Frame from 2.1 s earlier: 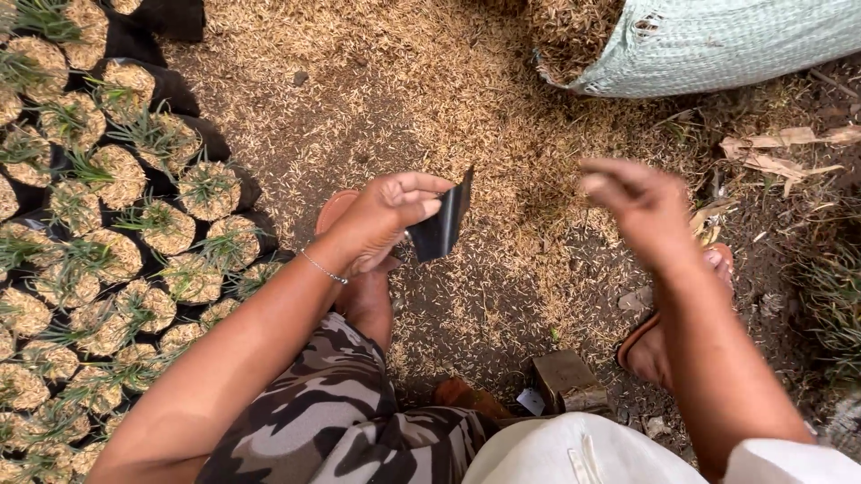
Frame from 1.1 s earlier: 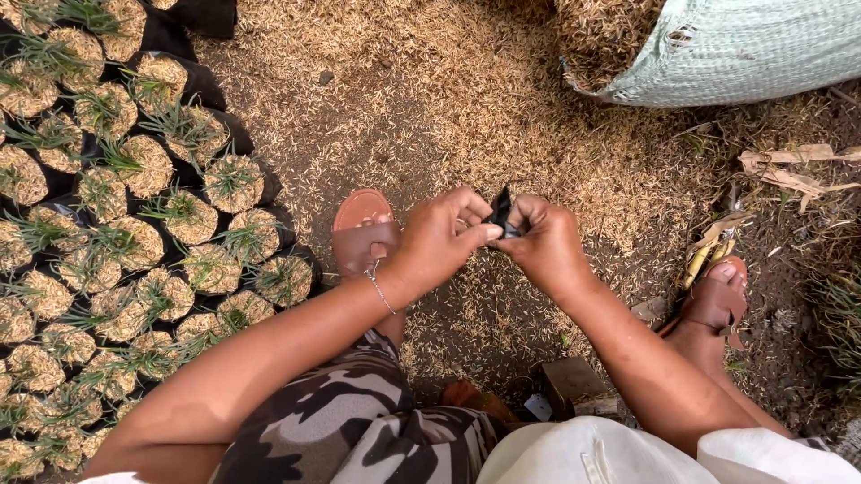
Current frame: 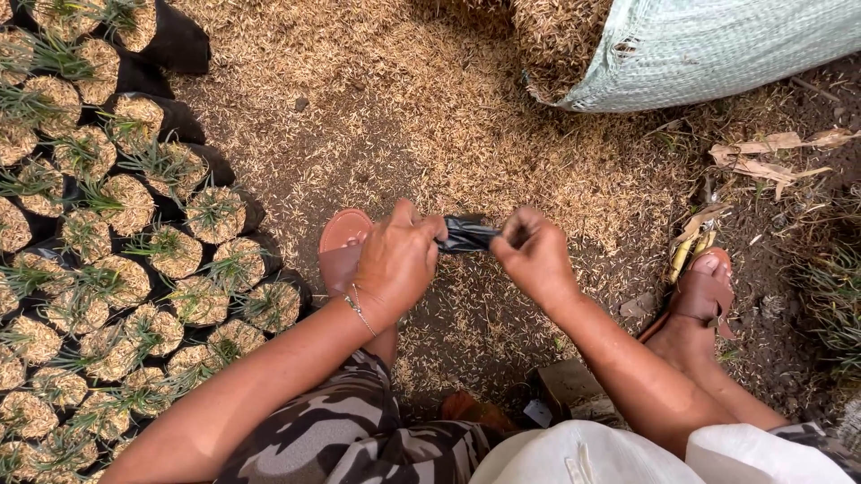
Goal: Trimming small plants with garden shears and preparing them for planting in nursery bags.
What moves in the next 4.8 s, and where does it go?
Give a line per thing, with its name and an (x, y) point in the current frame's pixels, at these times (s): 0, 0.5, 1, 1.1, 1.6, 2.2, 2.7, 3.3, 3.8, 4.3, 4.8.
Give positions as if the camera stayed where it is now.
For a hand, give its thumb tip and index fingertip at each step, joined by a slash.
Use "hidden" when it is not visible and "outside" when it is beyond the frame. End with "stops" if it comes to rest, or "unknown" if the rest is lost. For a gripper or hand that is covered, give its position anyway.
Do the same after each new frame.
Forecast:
small black plastic nursery bag: (467, 235) (459, 240) (449, 242) (449, 245) (451, 242) (456, 244) (472, 236) (557, 181) (543, 179) stops
left hand: (428, 240)/(439, 238) (428, 250)/(436, 237) (436, 259)/(444, 232) (442, 265)/(444, 233) (434, 259)/(443, 226) (449, 260)/(446, 225) (458, 248)/(471, 219) (551, 210)/(551, 185) (530, 201)/(535, 165) (541, 212)/(543, 158) (540, 197)/(518, 145)
right hand: (496, 245)/(503, 248) (543, 167)/(535, 151) (600, 168)/(591, 156) (585, 178)/(584, 166) (561, 215)/(548, 212) (587, 183)/(635, 129) (555, 203)/(564, 167) (593, 154)/(633, 128) (559, 179)/(562, 146) (566, 198)/(566, 159) (579, 212)/(561, 156)

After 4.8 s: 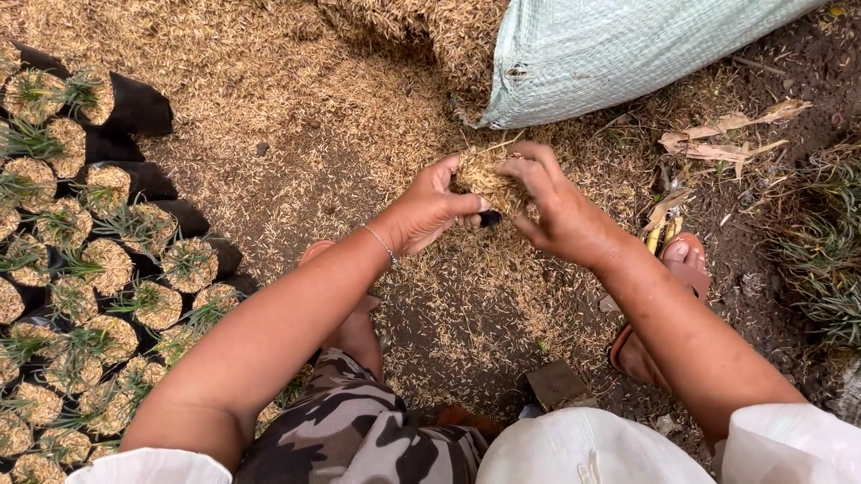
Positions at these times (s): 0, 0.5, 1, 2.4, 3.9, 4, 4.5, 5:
small black plastic nursery bag: (484, 196) (480, 191) (478, 187) (471, 196) (474, 234) (471, 232) (469, 239) (460, 211)
thin dry straw piece: hidden hidden (527, 149) hidden (620, 127) (653, 114) hidden hidden
left hand: (484, 212)/(464, 162) (471, 208)/(479, 163) (465, 217)/(486, 172) (459, 224)/(466, 178) (446, 226)/(466, 211) (444, 226)/(464, 212) (454, 219)/(474, 219) (413, 176)/(470, 174)
right hand: (524, 221)/(494, 171) (531, 197)/(481, 186) (518, 198)/(482, 200) (488, 201)/(485, 199) (663, 134)/(656, 128) (704, 131)/(699, 116) (505, 257)/(488, 241) (481, 216)/(481, 215)

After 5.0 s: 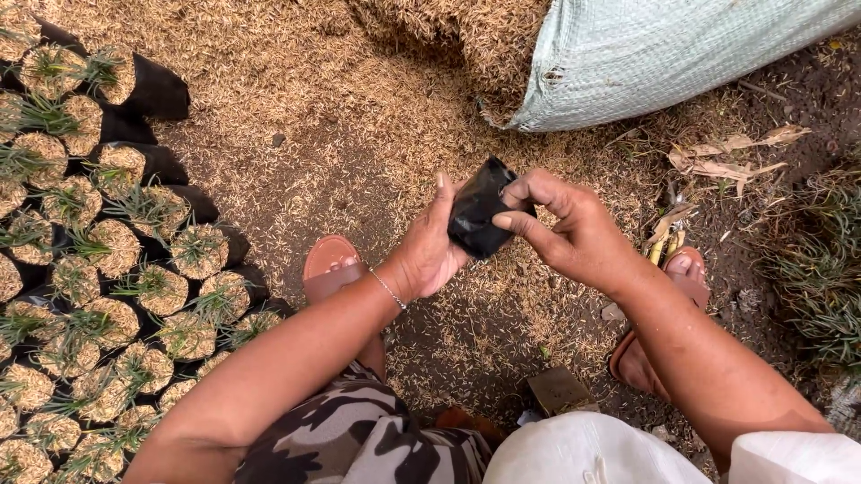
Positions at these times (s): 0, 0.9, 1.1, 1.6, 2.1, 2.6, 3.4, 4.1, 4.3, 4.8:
small black plastic nursery bag: (484, 208) (500, 204) (497, 202) (502, 203) (511, 209) (504, 214) (501, 204) (499, 203) (503, 207) (496, 201)
left hand: (440, 172)/(493, 174) (469, 206)/(487, 191) (469, 205)/(490, 194) (472, 209)/(490, 188) (480, 215)/(493, 192) (470, 211)/(491, 201) (453, 186)/(509, 193) (475, 219)/(495, 199) (482, 222)/(497, 198) (479, 211)/(500, 210)
right hand: (507, 214)/(507, 213) (518, 202)/(518, 202) (518, 225)/(512, 195) (513, 216)/(518, 213) (509, 223)/(494, 219) (513, 257)/(499, 244) (506, 228)/(497, 213) (505, 219)/(504, 211) (507, 205)/(520, 206) (510, 220)/(519, 225)

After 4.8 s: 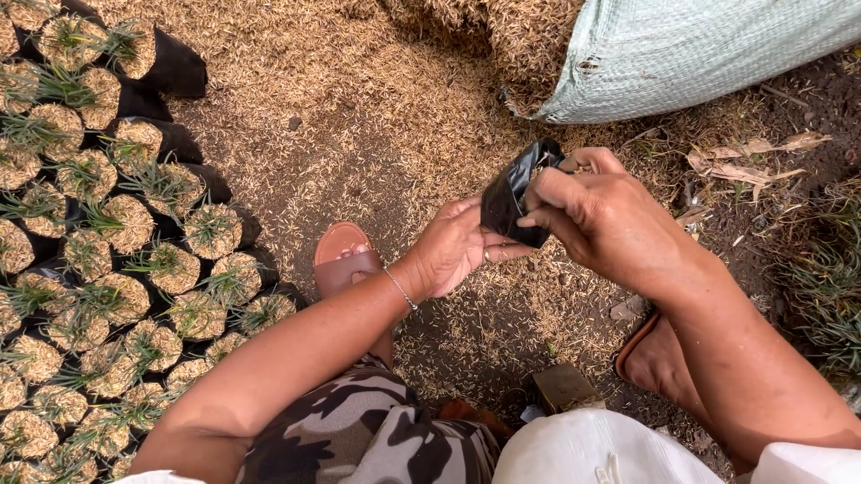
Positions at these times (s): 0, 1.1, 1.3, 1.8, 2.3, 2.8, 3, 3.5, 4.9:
small black plastic nursery bag: (519, 194) (479, 237) (475, 259) (482, 268) (555, 194) (548, 196) (547, 201) (479, 271) (477, 274)
left hand: (499, 203)/(521, 203) (470, 247)/(476, 216) (456, 264)/(470, 243) (453, 279)/(476, 269) (523, 212)/(547, 174) (526, 193)/(549, 173) (523, 209)/(547, 182) (450, 276)/(464, 276) (463, 297)/(463, 298)
right hand: (534, 213)/(545, 218) (476, 282)/(471, 280) (484, 290)/(477, 287) (538, 244)/(519, 217) (621, 187)/(642, 157) (580, 200)/(577, 179) (570, 217)/(567, 199) (514, 289)/(497, 286) (518, 294)/(487, 286)

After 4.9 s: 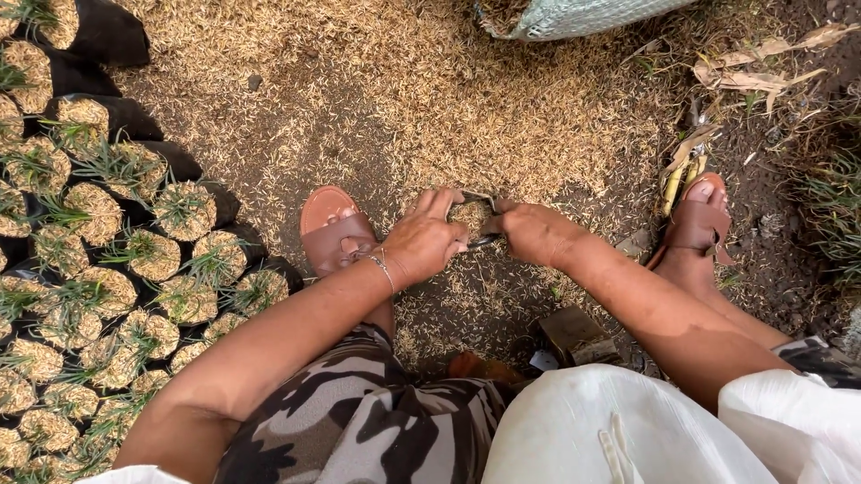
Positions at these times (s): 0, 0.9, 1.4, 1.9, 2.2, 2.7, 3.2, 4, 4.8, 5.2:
wide grass clump with matted roots: (837, 222) (837, 222) (837, 222) (859, 196) outside outside (719, 117) (634, 91) (648, 171) (649, 158)
grass clump with yellowed leaves: hidden hidden hidden hidden hidden hidden hidden hidden (686, 13) (695, 33)
left hand: (460, 246)/(459, 247) (320, 169)/(446, 107) (411, 334)/(403, 266) (344, 301)/(326, 233) (277, 289)/(267, 223) (283, 292)/(271, 227) (357, 325)/(335, 267) (424, 356)/(402, 280) (677, 65)/(644, 43) (685, 83)/(650, 63)
right hand: (516, 237)/(483, 232) outside outside outside outside outside (852, 143)/(838, 148) (676, 143)/(723, 143) (735, 194)/(755, 155) (717, 177)/(734, 144)

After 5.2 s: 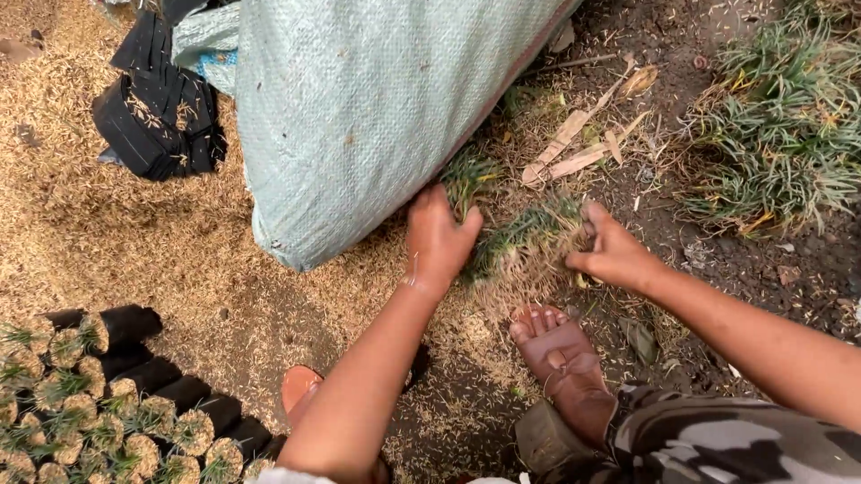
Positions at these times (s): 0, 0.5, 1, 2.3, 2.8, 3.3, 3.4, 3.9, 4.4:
wide grass clump with matted roots: (531, 249) (497, 195) stops
grass clump with yellowed leaves: (467, 180) (434, 276) (471, 276) (488, 295) (406, 261) (404, 291) (424, 290) (460, 287) (435, 265)
small grass tuft: hidden hidden hidden (588, 238) (539, 241) hidden hidden hidden hidden
left hand: (476, 220)/(451, 210) (441, 326)/(432, 290) (485, 314)/(463, 285) (495, 313)/(457, 276) (420, 290)/(398, 273) (423, 309)/(397, 283) (437, 316)/(420, 289) (469, 309)/(433, 285) (447, 298)/(429, 280)
right hand: (564, 266)/(572, 227) (484, 303)/(478, 250) (509, 311)/(500, 277) (576, 262)/(575, 250) (538, 262)/(533, 246) (461, 286)/(445, 254) (462, 308)/(446, 276) (468, 315)/(469, 267) (538, 266)/(541, 259)

